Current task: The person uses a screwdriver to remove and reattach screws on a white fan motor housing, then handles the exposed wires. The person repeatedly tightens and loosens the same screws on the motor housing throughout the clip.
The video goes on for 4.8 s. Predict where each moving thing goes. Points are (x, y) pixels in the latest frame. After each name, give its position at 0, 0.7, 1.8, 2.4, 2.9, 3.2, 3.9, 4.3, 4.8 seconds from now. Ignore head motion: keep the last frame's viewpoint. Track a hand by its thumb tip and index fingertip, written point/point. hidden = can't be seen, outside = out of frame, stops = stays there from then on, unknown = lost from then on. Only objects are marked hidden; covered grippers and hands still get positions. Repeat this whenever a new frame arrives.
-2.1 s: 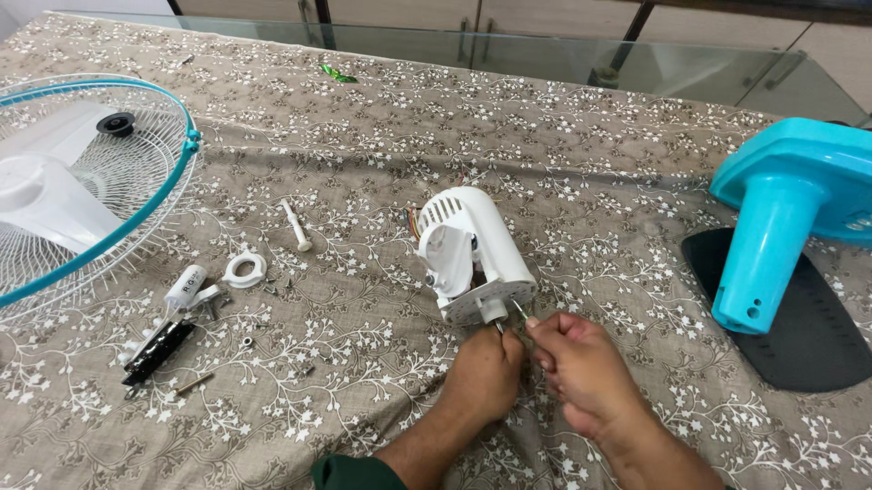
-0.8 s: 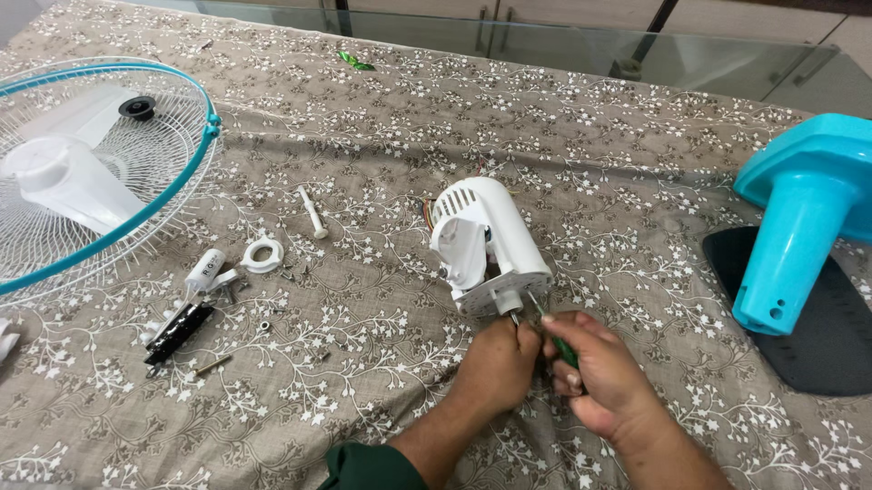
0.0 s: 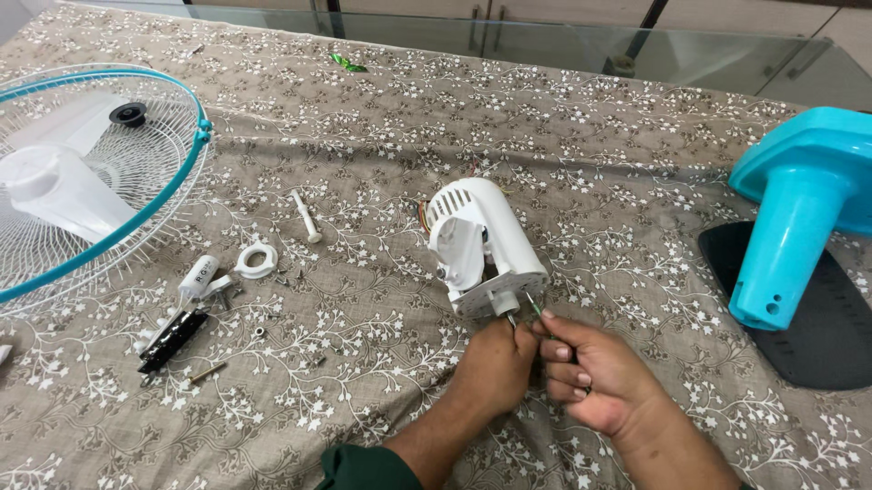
white fan motor housing: (486, 246) (478, 245) (430, 265) (430, 265) (440, 252) stops
green-handled screwdriver: (549, 328) (569, 329) (557, 331) (542, 344) (496, 329) (497, 337) (510, 337) (505, 338) (500, 325)
left hand: (526, 328)/(522, 340) (513, 321)/(520, 352) (499, 327)/(506, 358) (476, 350)/(471, 365) (451, 306)/(439, 261) (459, 307)/(445, 263) (461, 308)/(445, 266) (463, 308)/(447, 266) (454, 306)/(450, 264)
right hand: (554, 317)/(543, 332) (572, 319)/(567, 337) (562, 341)/(547, 349) (536, 348)/(528, 349) (491, 339)/(484, 352) (489, 346)/(489, 365) (500, 340)/(509, 330) (501, 341)/(508, 331) (499, 331)/(509, 322)

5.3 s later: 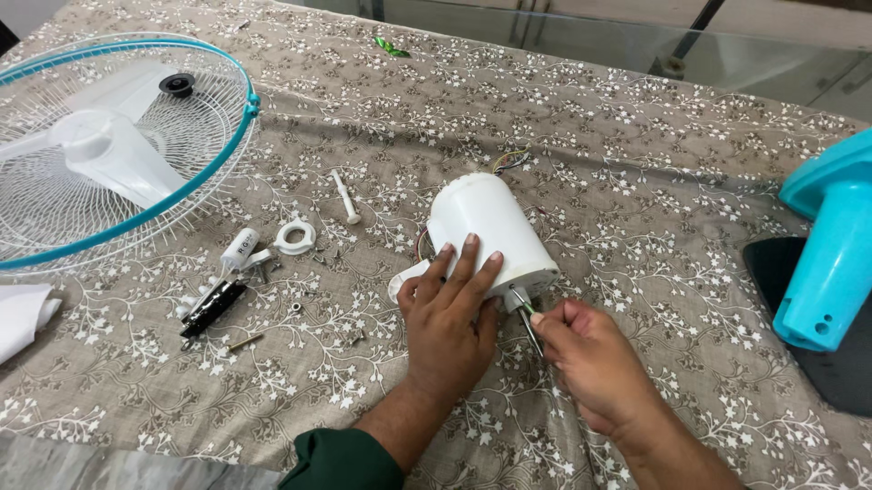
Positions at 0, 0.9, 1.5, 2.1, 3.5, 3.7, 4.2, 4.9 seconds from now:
white fan motor housing: (488, 240) (476, 240) (476, 240) (476, 240) (482, 243) (486, 236) (509, 228) (592, 319)
green-handled screwdriver: (531, 314) (430, 361) (375, 373) (395, 351) stops
left hand: (495, 298)/(497, 259) (314, 311)/(310, 290) (323, 348)/(321, 334) (322, 343)/(316, 329) (517, 330)/(537, 330) (530, 302)/(543, 306) (540, 200)/(544, 203) (625, 284)/(611, 268)
right hand: (536, 319)/(537, 327) (427, 377)/(421, 348) (352, 355)/(356, 325) (342, 338)/(352, 330) (623, 333)/(621, 326) (623, 332)/(622, 324) (618, 332)/(616, 325) (607, 333)/(612, 322)

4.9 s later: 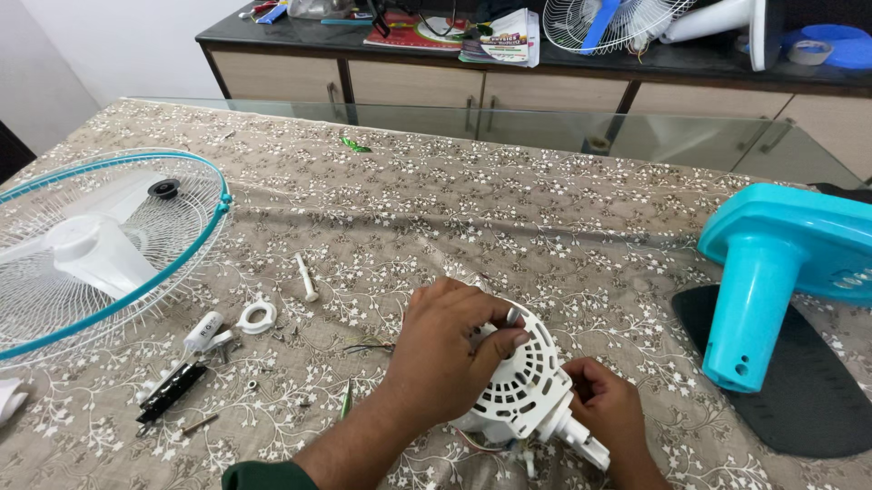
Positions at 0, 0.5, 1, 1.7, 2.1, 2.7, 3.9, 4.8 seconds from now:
white fan motor housing: (514, 374) (514, 372) (514, 367) (541, 347) (541, 350) (542, 349) (553, 356) (552, 356)
left hand: (520, 339)/(512, 326) (504, 336)/(506, 326) (499, 324)/(497, 321) (547, 330)/(551, 324) (550, 328)/(551, 329) (552, 318)/(552, 320) (563, 333)/(566, 334) (568, 335)/(568, 338)
right hand: (556, 388)/(560, 377) (579, 368)/(581, 359) (583, 381)/(587, 374) (572, 354)/(578, 343) (560, 370)/(566, 365) (563, 368)/(567, 361) (564, 368)/(559, 351) (574, 386)/(565, 378)

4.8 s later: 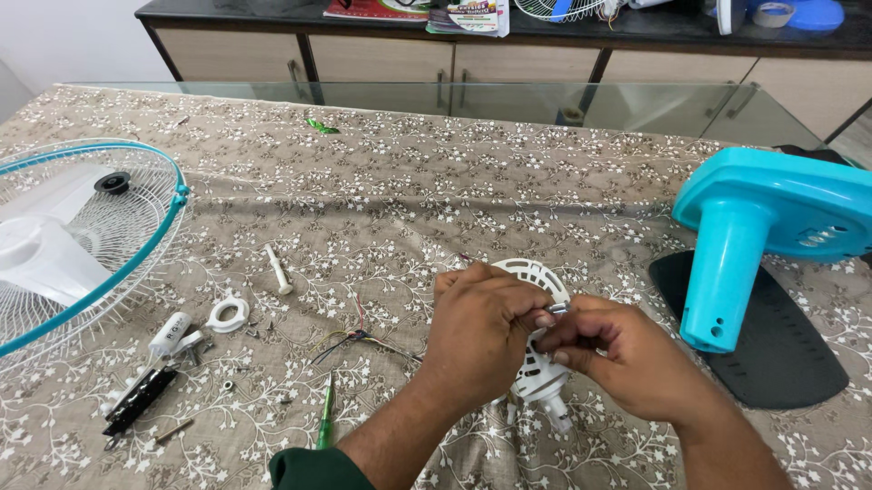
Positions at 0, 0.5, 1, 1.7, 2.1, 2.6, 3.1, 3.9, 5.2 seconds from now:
white fan motor housing: (531, 333) (530, 332) (528, 331) (527, 334) (529, 335) (527, 335) (526, 333) (515, 321) (503, 318)
left hand: (546, 311)/(546, 315) (540, 308)/(542, 311) (540, 311)/(540, 312) (538, 315)/(543, 319) (542, 318)/(544, 318) (539, 315)/(543, 313) (539, 316)/(540, 312) (526, 302)/(527, 300) (509, 284)/(512, 290)
right hand: (554, 361)/(546, 354) (551, 355)/(552, 345) (550, 362)/(547, 351) (541, 353)/(554, 350) (533, 351)/(547, 351) (542, 354)/(552, 347) (533, 348)/(549, 341) (521, 374)/(546, 360) outside

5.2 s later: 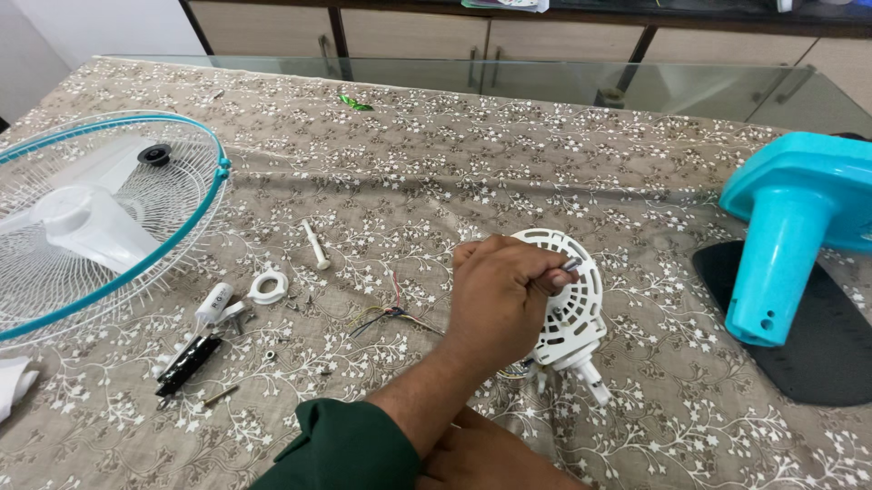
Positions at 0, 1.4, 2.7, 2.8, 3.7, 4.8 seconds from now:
green-handled screwdriver: hidden (639, 288) (606, 324) (603, 324) (602, 334) (615, 321)
right hand: (419, 482)/(408, 469) (636, 286)/(671, 248) (589, 334)/(568, 308) (594, 334)/(562, 312) (598, 323)/(578, 314) (583, 316)/(587, 304)

